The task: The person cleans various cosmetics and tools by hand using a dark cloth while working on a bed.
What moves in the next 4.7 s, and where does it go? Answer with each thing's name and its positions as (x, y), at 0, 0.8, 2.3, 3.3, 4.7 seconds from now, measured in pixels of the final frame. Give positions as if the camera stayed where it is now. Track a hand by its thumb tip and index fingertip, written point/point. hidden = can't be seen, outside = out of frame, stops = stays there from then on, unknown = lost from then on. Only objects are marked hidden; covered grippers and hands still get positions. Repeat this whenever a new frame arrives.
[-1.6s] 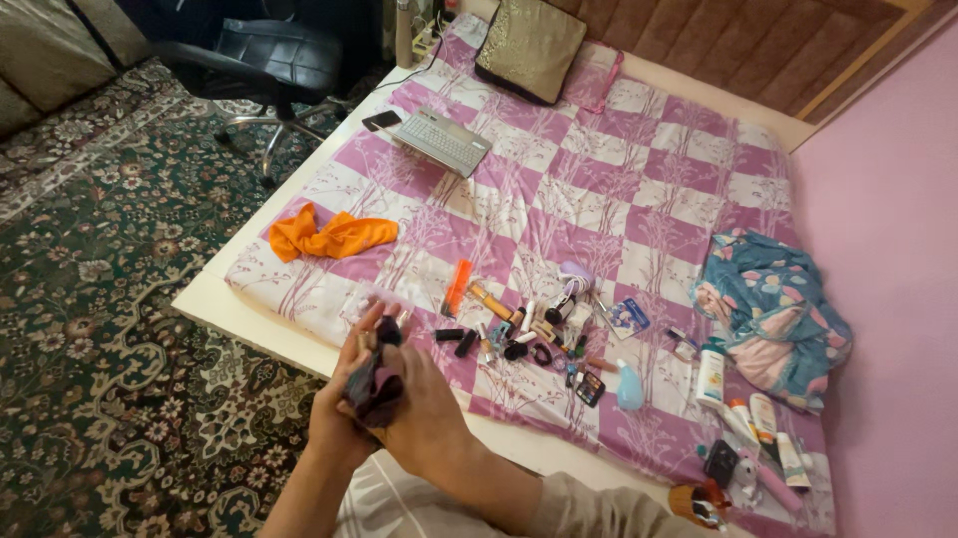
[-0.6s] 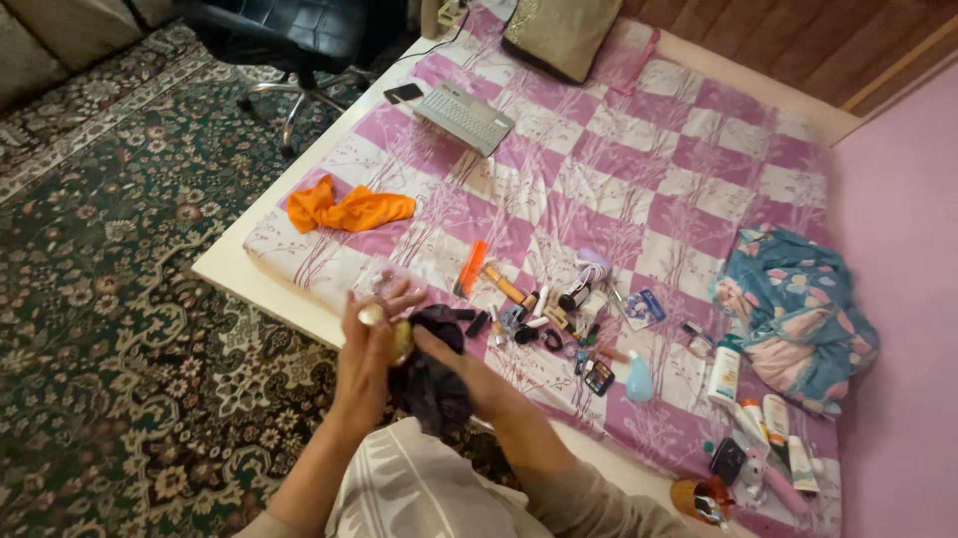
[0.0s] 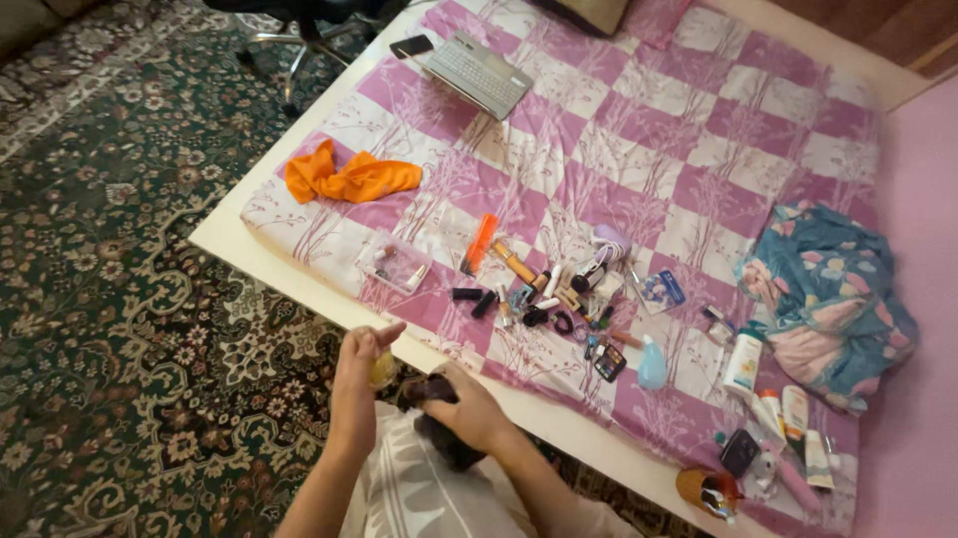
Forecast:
dark cloth: (443, 421) (383, 311) (386, 306) (572, 372) (580, 369)
yellow nail polish bottle: (380, 363) (397, 227) (414, 258) (447, 259) (447, 259)
left hand: (362, 333)/(378, 342) (394, 245)/(404, 254) (321, 231)/(328, 233) (459, 271)/(463, 273) (486, 272)/(490, 275)
right hand: (425, 403)/(431, 379) (397, 274)/(392, 274) (406, 283)/(408, 302) (590, 355)/(610, 350) (594, 346)/(604, 352)

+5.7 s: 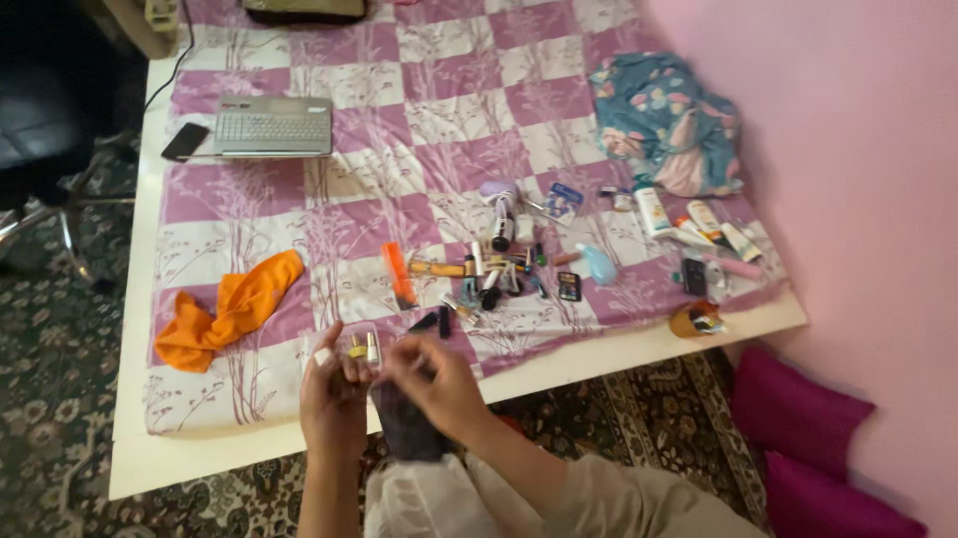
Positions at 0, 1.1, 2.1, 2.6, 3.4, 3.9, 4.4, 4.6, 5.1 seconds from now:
dark cloth: (407, 423) (404, 421) (410, 378) (456, 365) (490, 450) (516, 415) (519, 466) (514, 469) (527, 480)
brown nail polish bottle with white cap: (383, 374) (389, 376) (425, 384) (442, 387) (440, 391) (454, 393) (464, 399) (476, 401) (495, 416)
left hand: (327, 357)/(340, 326) (356, 362)/(378, 304) (377, 379)/(395, 336) (391, 377)/(420, 334) (424, 384)/(431, 357) (429, 397)/(431, 363) (435, 400)/(444, 358) (450, 406)/(463, 370) (478, 420)/(497, 384)
right hand: (385, 364)/(388, 347) (416, 434)/(423, 408) (409, 422)/(418, 396) (455, 389)/(464, 372) (472, 413)/(441, 405) (515, 355)/(468, 382) (497, 404)/(456, 381) (491, 407)/(454, 381) (498, 413)/(459, 388)

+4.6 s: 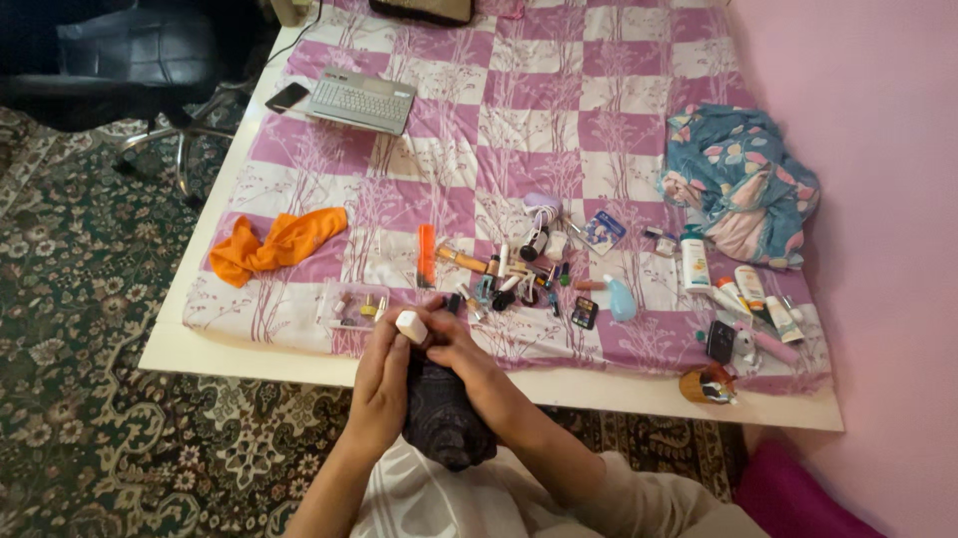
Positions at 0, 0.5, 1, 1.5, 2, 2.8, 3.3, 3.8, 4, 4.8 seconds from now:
dark cloth: (443, 412) (447, 419) (445, 422) (448, 427) (445, 420) (435, 325) (444, 348) (451, 359) (457, 360) (407, 366)
brown nail polish bottle with white cap: (418, 332) (422, 338) (425, 343) (438, 349) (420, 330) hidden hidden (428, 346) (426, 340) (380, 355)
left hand: (402, 338)/(422, 311) (411, 342)/(437, 320) (412, 346)/(438, 317) (425, 353)/(447, 314) (399, 329)/(425, 306) (400, 328)/(400, 287) (417, 346)/(390, 296) (412, 342)/(404, 322) (388, 331)/(391, 321) (345, 336)/(357, 331)
right hand: (438, 352)/(416, 323) (438, 353)/(414, 326) (434, 357)/(419, 330) (444, 362)/(432, 315) (442, 353)/(414, 319) (471, 294)/(460, 276) (432, 318)/(426, 303) (437, 322)/(433, 317) (465, 326)/(463, 300) (387, 332)/(388, 340)

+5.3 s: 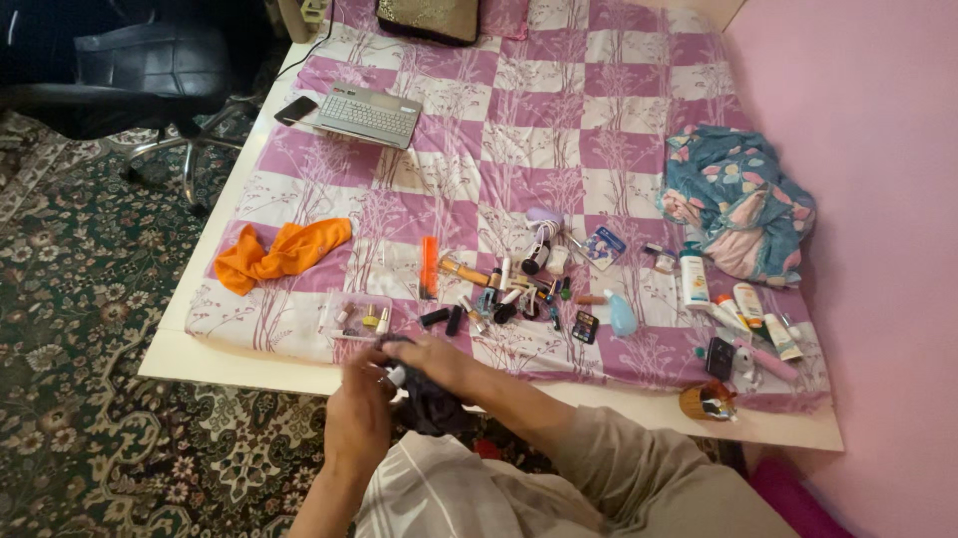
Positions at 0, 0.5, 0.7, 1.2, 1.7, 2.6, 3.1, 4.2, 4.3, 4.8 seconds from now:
dark cloth: (424, 395) (343, 365) (379, 356) (377, 355) (387, 361) (405, 345) (424, 397) (420, 307) (418, 306) (402, 328)
brown nail polish bottle with white cap: (392, 380) (362, 352) (350, 342) (341, 336) (337, 333) (377, 341) (403, 363) (405, 256) (404, 256) (395, 280)
left hand: (371, 368)/(373, 347) (347, 357)/(355, 334) (352, 360)/(364, 340) (349, 353)/(357, 328) (342, 352)/(348, 335) (384, 347)/(375, 350) (415, 361)/(395, 346) outside (385, 515)/(389, 528) (437, 433)/(447, 430)
right hand: (389, 347)/(381, 349) (354, 360)/(357, 344) (380, 339)/(377, 326) (380, 341)/(378, 329) (386, 346)/(388, 330) (404, 362)/(417, 324) (406, 373)/(417, 333) (419, 265)/(392, 261) (417, 266)/(391, 262) (402, 287)/(387, 287)

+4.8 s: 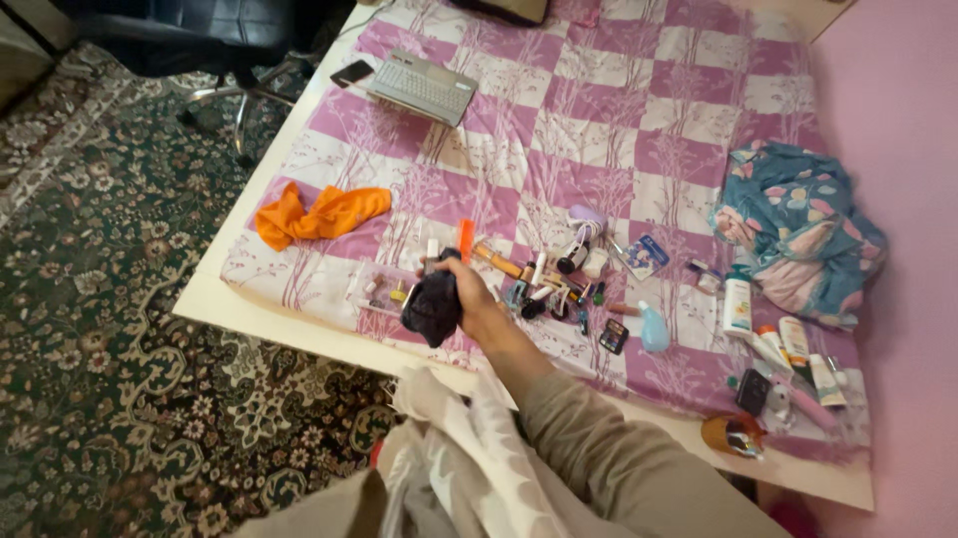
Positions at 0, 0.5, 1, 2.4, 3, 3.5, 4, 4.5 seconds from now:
dark cloth: (433, 305) (438, 303) (447, 310) (403, 317) (380, 291) (428, 316) (491, 338) (505, 345)
brown nail polish bottle with white cap: (433, 256) (439, 253) (442, 257) hidden (351, 239) (395, 259) (482, 272) (494, 278)
left hand: (460, 417)/(470, 415) (490, 477)/(492, 469) (488, 488)/(492, 469) (374, 290)/(394, 274) (338, 258)/(355, 241) (386, 269)/(402, 252) (479, 283)/(481, 257) (498, 291)/(497, 280)
right hand: (439, 264)/(424, 262) (444, 263)/(428, 260) (455, 272)/(436, 265) (405, 293)/(410, 284) (377, 281)/(386, 254) (409, 295)/(420, 247) (505, 285)/(483, 265) (540, 287)/(537, 264)

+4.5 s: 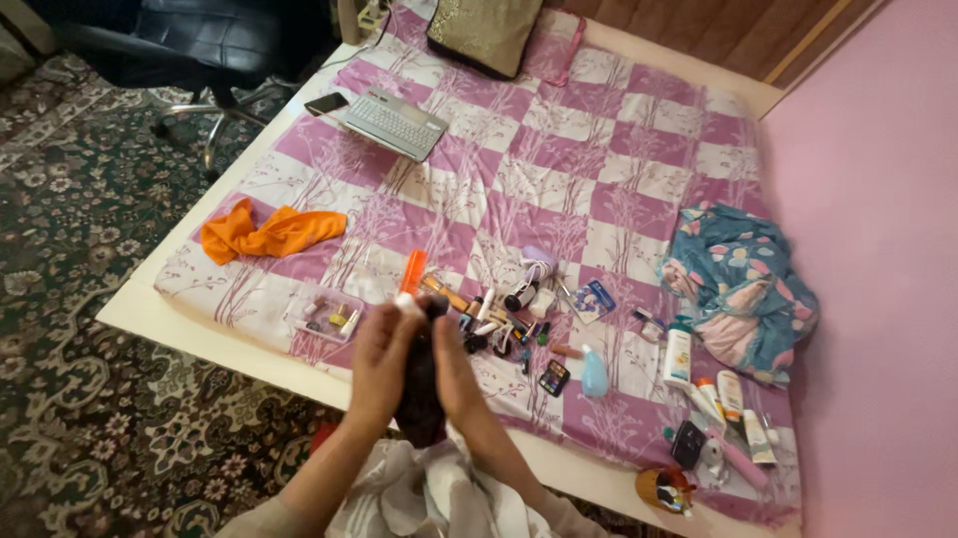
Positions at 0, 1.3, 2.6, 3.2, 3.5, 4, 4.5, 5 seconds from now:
dark cloth: (421, 377) (432, 440) (515, 396) (522, 379) (473, 359) (279, 318) (188, 387) (162, 411)
brown nail polish bottle with white cap: (409, 306) (324, 325) (335, 306) stops
green nail polish bottle with black cap: (543, 335) (543, 335) (543, 335) (522, 345) (486, 342) (393, 337) (203, 325) (156, 350)
left hand: (413, 319)/(416, 309) (329, 327)/(321, 319) (451, 380)/(455, 377) (480, 351)/(480, 348) (462, 299)/(469, 290) (282, 290)/(304, 262) (177, 313)/(207, 273) (66, 354)/(167, 299)
right hand: (458, 319)/(463, 297) (466, 410)/(446, 417) (519, 371)/(532, 362) (523, 356)/(518, 345) (457, 328)/(450, 318) (263, 332)/(299, 287) (171, 406)/(183, 377) (142, 404)/(152, 382)

